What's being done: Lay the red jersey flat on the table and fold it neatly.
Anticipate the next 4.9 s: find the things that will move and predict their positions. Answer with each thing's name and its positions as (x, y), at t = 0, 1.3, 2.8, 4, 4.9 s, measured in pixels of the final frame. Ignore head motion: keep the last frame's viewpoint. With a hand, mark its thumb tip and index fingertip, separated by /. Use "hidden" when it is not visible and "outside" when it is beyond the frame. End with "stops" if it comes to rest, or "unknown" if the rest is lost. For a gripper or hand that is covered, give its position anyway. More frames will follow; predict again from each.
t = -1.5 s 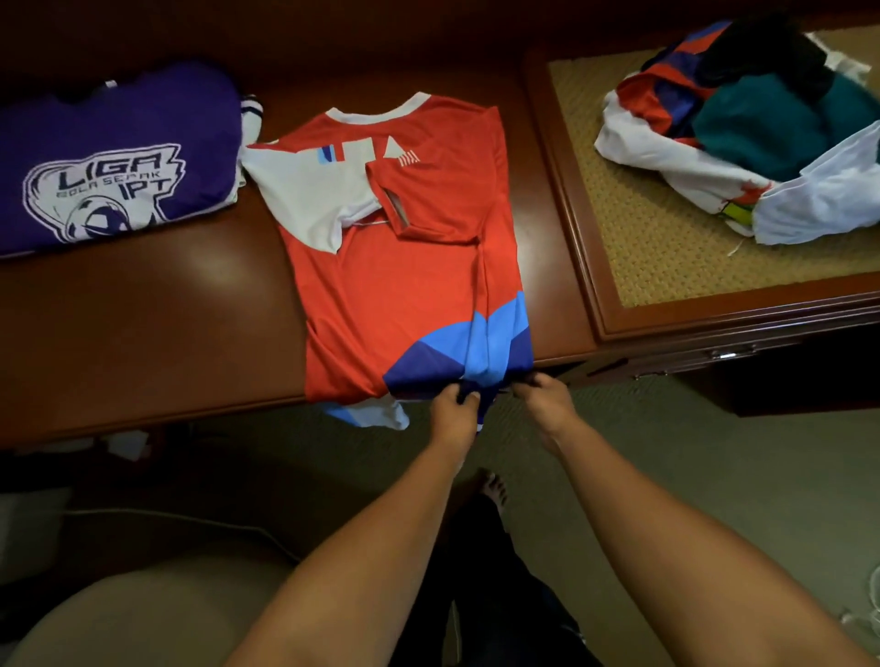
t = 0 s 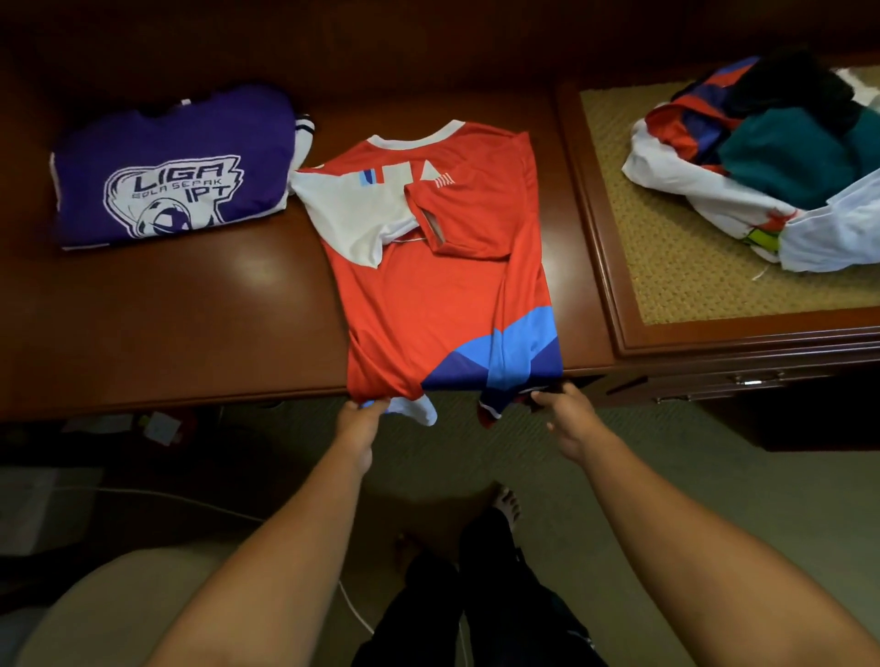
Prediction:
red jersey: (433, 272) (425, 272) (423, 241) (425, 242) (435, 261)
left hand: (394, 403)/(382, 402) (368, 240)/(360, 219) (389, 369)/(389, 343) (467, 356)/(465, 362) (356, 411)/(359, 413)
right hand: (530, 396)/(535, 379) (475, 240)/(482, 233) (479, 342)/(488, 341) (534, 347)/(533, 354) (501, 417)/(506, 403)

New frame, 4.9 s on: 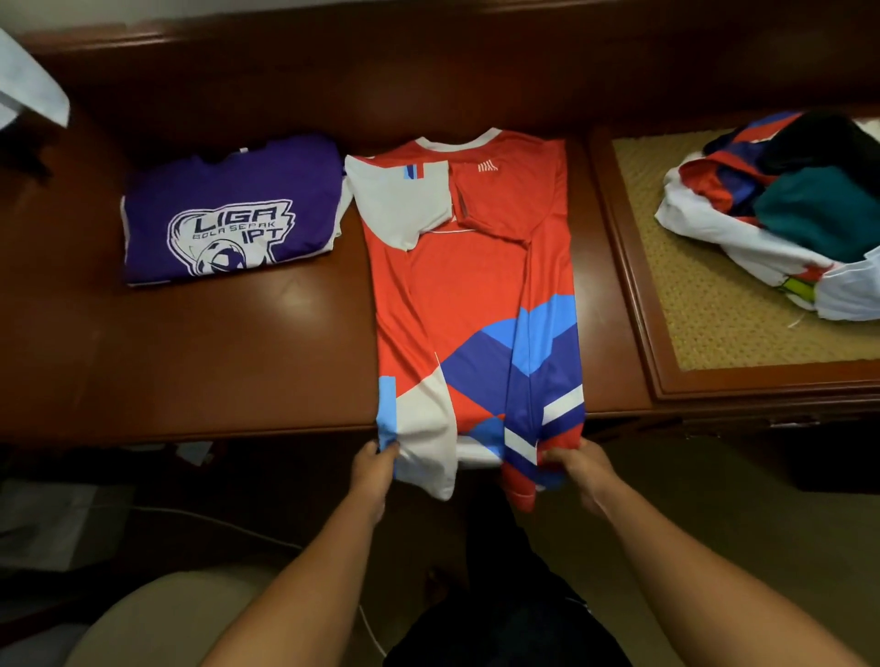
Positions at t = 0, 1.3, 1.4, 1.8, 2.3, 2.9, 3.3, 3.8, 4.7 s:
red jersey: (474, 303) (466, 315) (467, 299) (470, 266) (469, 260) (466, 249) stops
left hand: (396, 446)/(398, 448) (387, 430)/(348, 398) (383, 407)/(342, 369) (392, 326)/(399, 308) (391, 306)/(391, 303) (381, 269)/(383, 277) (395, 290)/(376, 275) (394, 256)/(389, 260) (394, 352)/(373, 346)
right hand: (538, 457)/(543, 443) (582, 409)/(606, 372) (575, 386)/(605, 343) (554, 310)/(552, 294) (558, 293)/(559, 279) (546, 260)/(548, 259) (532, 282)/(544, 256) (550, 243)/(546, 246) (562, 337)/(565, 313)

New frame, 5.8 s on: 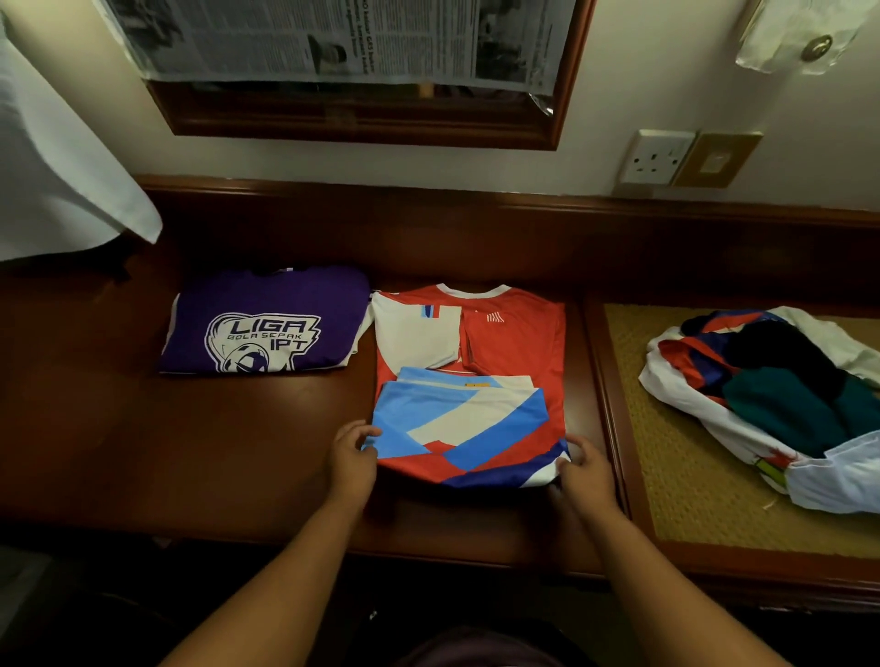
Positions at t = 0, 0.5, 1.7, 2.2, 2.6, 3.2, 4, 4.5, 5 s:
red jersey: (470, 385) (467, 342) (467, 325) (466, 354) (465, 384) (463, 383) (467, 388) (459, 386) (451, 380)
left hand: (366, 454)/(379, 437) (376, 358)/(381, 345) (406, 288)/(403, 280) (440, 372)/(432, 353) (443, 397)/(434, 385) (415, 359)/(400, 339) (405, 400)/(383, 376) (516, 400)/(514, 394) (514, 383)/(521, 384)
right hand: (563, 467)/(556, 439) (570, 372)/(556, 355) (528, 305)/(532, 292) (481, 359)/(490, 346) (478, 382)/(486, 364) (495, 357)/(508, 337) (558, 417)/(581, 399) (535, 401)/(537, 377) (553, 434)/(550, 409)

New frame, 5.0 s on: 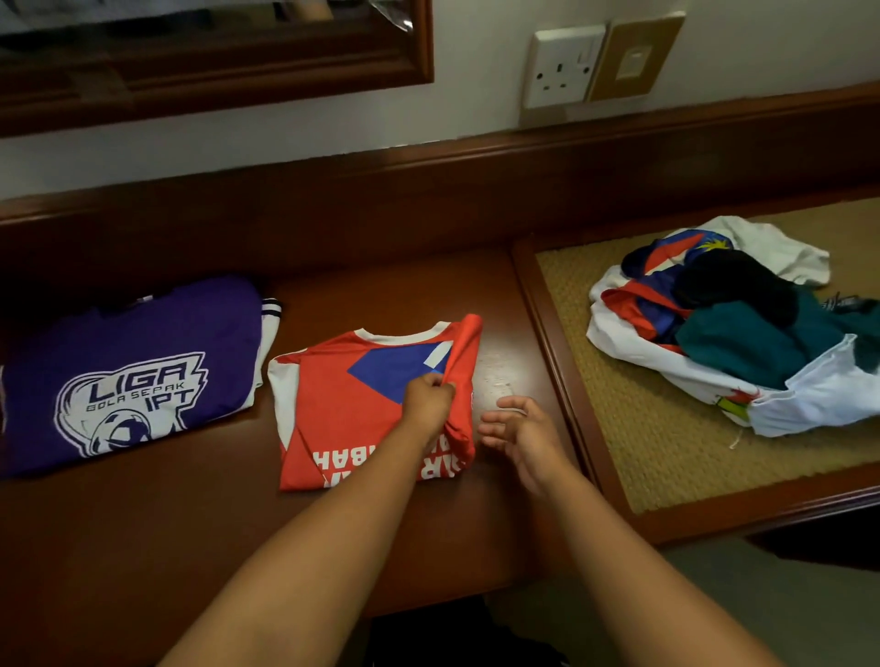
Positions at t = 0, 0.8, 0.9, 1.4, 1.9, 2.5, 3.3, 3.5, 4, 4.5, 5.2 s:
red jersey: (377, 402) (382, 428) (373, 433) (383, 432) (396, 425) (396, 427) (398, 446) (394, 456) (358, 455) (113, 327) (120, 364)
left hand: (451, 383)/(459, 385) (273, 450)/(277, 443) (269, 471)/(269, 465) (311, 471)/(301, 465) (309, 478)/(277, 469) (311, 499)/(270, 487) (300, 494)/(268, 474) (295, 502)/(259, 465) (243, 461)/(247, 431) outside (3, 435)/(23, 404)
right hand: (506, 436)/(497, 408) (497, 408)/(486, 417) (479, 409)/(472, 414) (445, 399)/(458, 398) (528, 404)/(543, 384) (494, 432)/(517, 401) (493, 437)/(506, 406) (499, 431)/(504, 384) (463, 411)/(440, 389) (236, 279)/(218, 256) (242, 366)/(236, 357)

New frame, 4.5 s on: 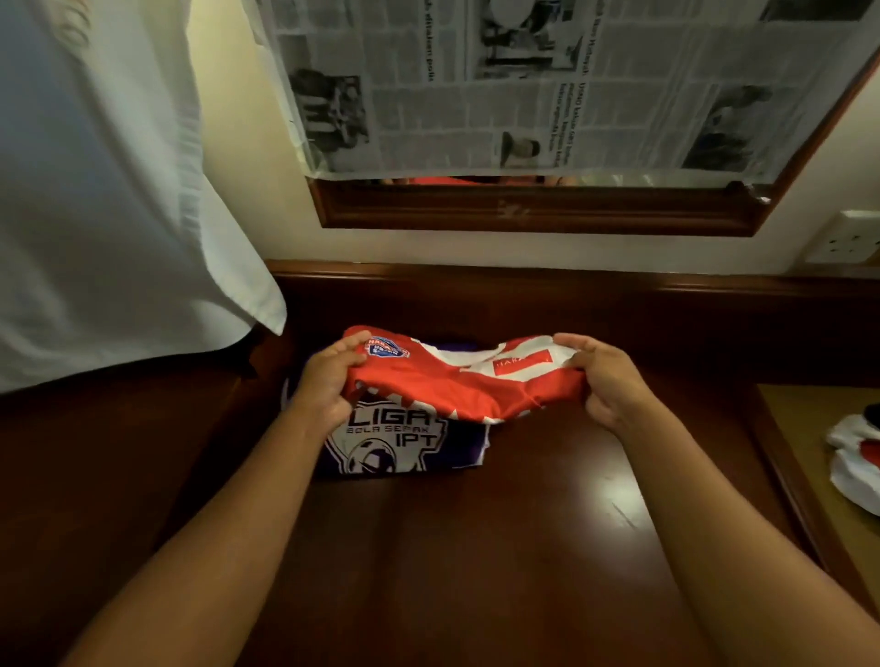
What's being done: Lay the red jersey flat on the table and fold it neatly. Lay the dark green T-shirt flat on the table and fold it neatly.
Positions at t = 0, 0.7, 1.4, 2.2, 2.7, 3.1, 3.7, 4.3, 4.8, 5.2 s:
red jersey: (465, 377) (402, 412) (401, 374) stops
left hand: (367, 358)/(372, 333) (290, 436)/(304, 414) (343, 436)/(340, 406) (377, 411)/(360, 388) (448, 413)/(439, 391) (667, 463)/(637, 426) outside outside outside outside
right hand: (567, 360)/(553, 338) (484, 427)/(475, 416) (420, 422)/(432, 393) (428, 396)/(440, 372) (493, 413)/(513, 395) (749, 497)/(769, 480) outside outside outside outside

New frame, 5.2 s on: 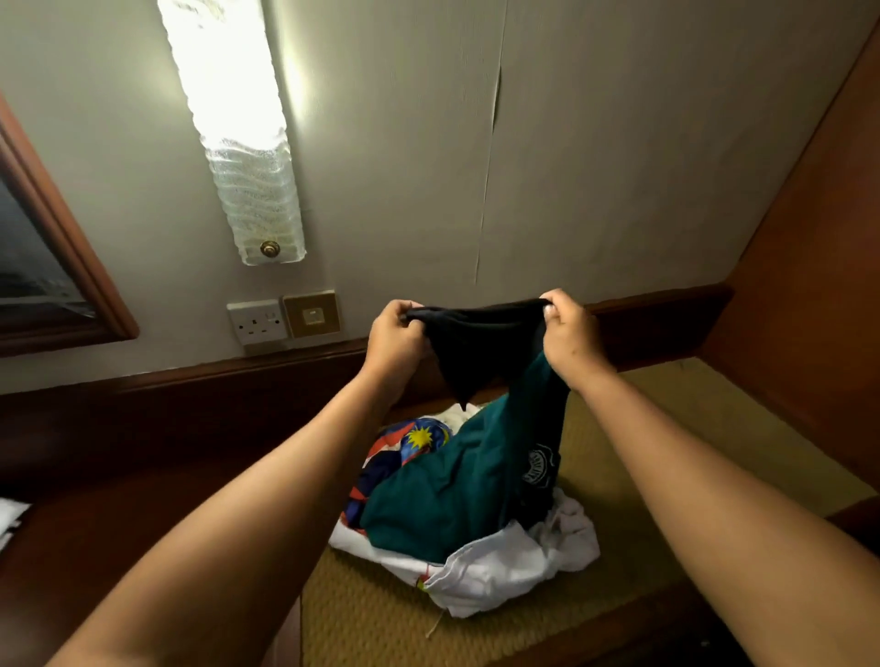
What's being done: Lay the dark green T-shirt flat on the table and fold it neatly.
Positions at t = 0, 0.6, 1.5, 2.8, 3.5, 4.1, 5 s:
dark green T-shirt: (474, 447) (444, 475) outside outside outside outside outside
left hand: (412, 330)/(425, 315) (381, 422)/(365, 381) outside outside outside outside outside
right hand: (549, 305)/(536, 312) (467, 301)/(448, 295) outside outside outside outside unknown

